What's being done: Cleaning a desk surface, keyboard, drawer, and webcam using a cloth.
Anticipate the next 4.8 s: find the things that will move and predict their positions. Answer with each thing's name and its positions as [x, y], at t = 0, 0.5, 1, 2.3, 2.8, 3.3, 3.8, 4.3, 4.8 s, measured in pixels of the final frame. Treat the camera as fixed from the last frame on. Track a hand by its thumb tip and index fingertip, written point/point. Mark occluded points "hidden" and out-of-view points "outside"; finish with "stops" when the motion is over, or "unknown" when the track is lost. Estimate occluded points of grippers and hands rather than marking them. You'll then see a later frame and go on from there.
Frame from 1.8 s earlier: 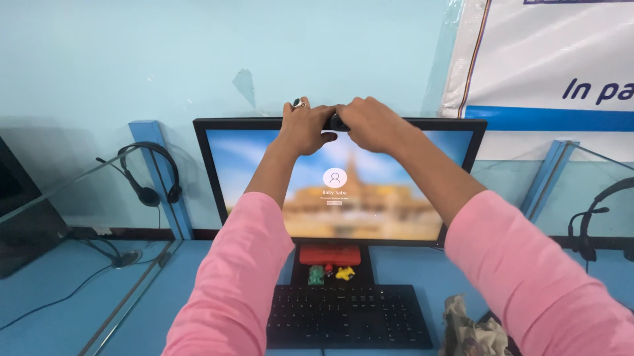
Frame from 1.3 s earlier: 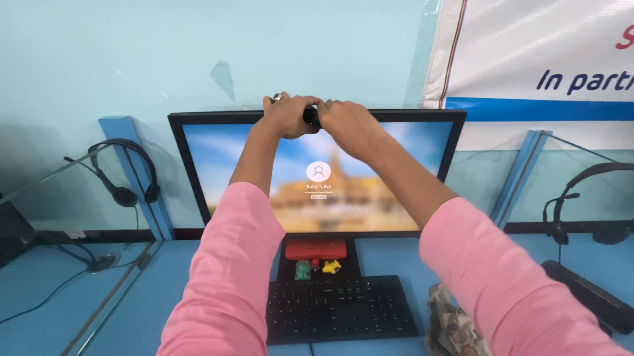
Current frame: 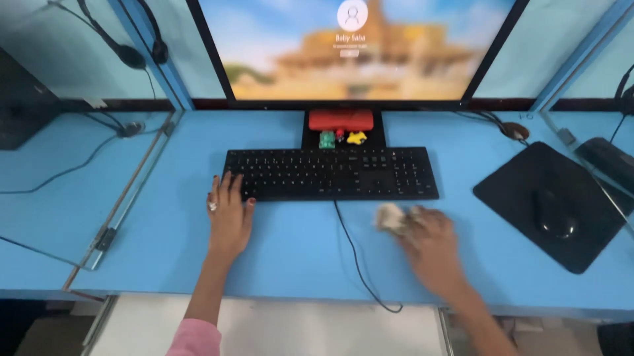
beige patterned cloth: [398, 222] [417, 314] [445, 245] [373, 174] [392, 176] [392, 180] [391, 206] [275, 213] [186, 236]
left hand: [253, 196]/[238, 174] [255, 204]/[246, 185] [334, 275]/[335, 260] [306, 201]/[298, 176] [306, 206]/[297, 175] [309, 206]/[297, 176] [307, 205]/[295, 174] [207, 197]/[205, 177] [144, 210]/[146, 192]
right hand: [401, 240]/[400, 226] [419, 337]/[404, 335] [445, 234]/[453, 225] [342, 185]/[344, 166] [343, 187]/[360, 166] [342, 182]/[359, 163] [361, 210]/[364, 187] [289, 194]/[288, 152] [166, 277]/[165, 243]

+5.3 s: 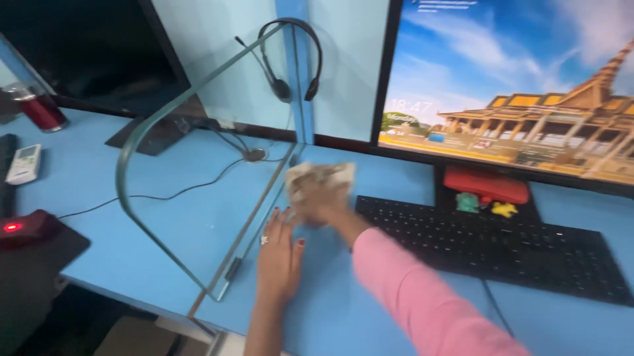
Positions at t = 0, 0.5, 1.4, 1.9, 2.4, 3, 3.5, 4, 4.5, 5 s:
beige patterned cloth: [319, 188] [352, 172] [345, 309] outside [540, 335] [628, 343] outside outside outside outside
black keyboard: [485, 247] [485, 247] [485, 247] [485, 247] [485, 247] [487, 254] [476, 266] [483, 269] [484, 285] outside
left hand: [302, 238]/[295, 216] [304, 233]/[295, 208] [401, 346]/[382, 300] [407, 279]/[381, 252] [389, 254]/[366, 229] [390, 255]/[368, 235] [367, 257]/[353, 256] [377, 259]/[361, 255] [361, 260]/[341, 254] outside
right hand: [294, 216]/[297, 184] [331, 197]/[324, 175] outside/[341, 314] outside outside/[528, 338] [627, 318]/[632, 294] outside outside outside outside

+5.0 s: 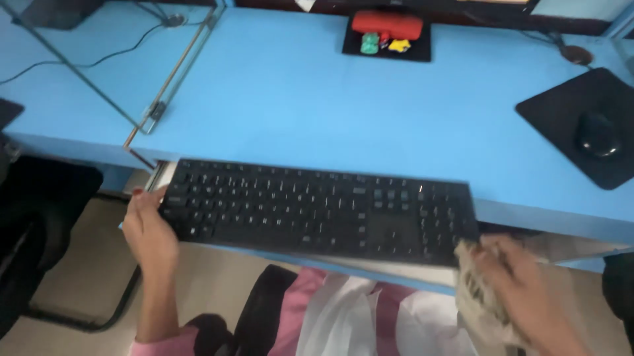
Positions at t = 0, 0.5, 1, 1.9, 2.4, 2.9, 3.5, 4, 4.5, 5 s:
beige patterned cloth: [483, 302] [436, 315] [422, 291] [449, 202] [363, 150] [520, 127] [280, 137] [453, 153] [276, 64] [270, 117]
black keyboard: [319, 212] [305, 236] [301, 218] [325, 192] hidden hidden hidden hidden hidden hidden
white keyboard drawer with blue front: [307, 253] [307, 253] [307, 253] [305, 194] [333, 197] hidden hidden hidden hidden hidden
left hand: [148, 192]/[166, 183] [172, 207]/[189, 206] [197, 196]/[186, 186] [265, 164]/[258, 147] [264, 152]/[256, 144] [223, 94]/[229, 82] [212, 90]/[221, 70] [176, 93]/[206, 75] [171, 91]/[196, 76] [270, 104]/[271, 92]
right hand: [480, 254]/[475, 250] [424, 278]/[430, 273] [409, 257]/[423, 259] [461, 181]/[468, 181] [341, 164]/[343, 147] [490, 127]/[498, 110] [277, 167]/[262, 141] [434, 175]/[430, 147] [262, 77]/[256, 60] [267, 175]/[247, 151]

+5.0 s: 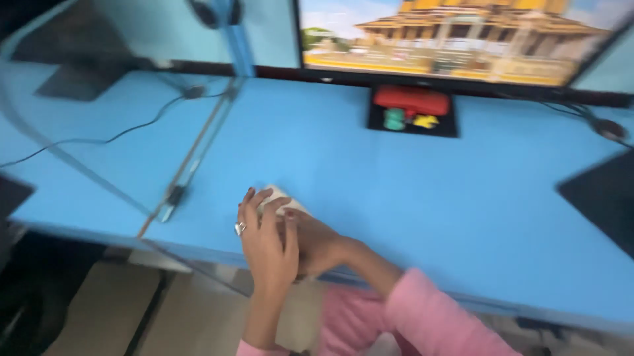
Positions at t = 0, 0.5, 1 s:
beige patterned cloth: [285, 210] outside outside
left hand: [288, 215]/[290, 200] [536, 268]/[542, 241] [603, 195]/[580, 169]
right hand: [282, 277]/[260, 245] outside outside

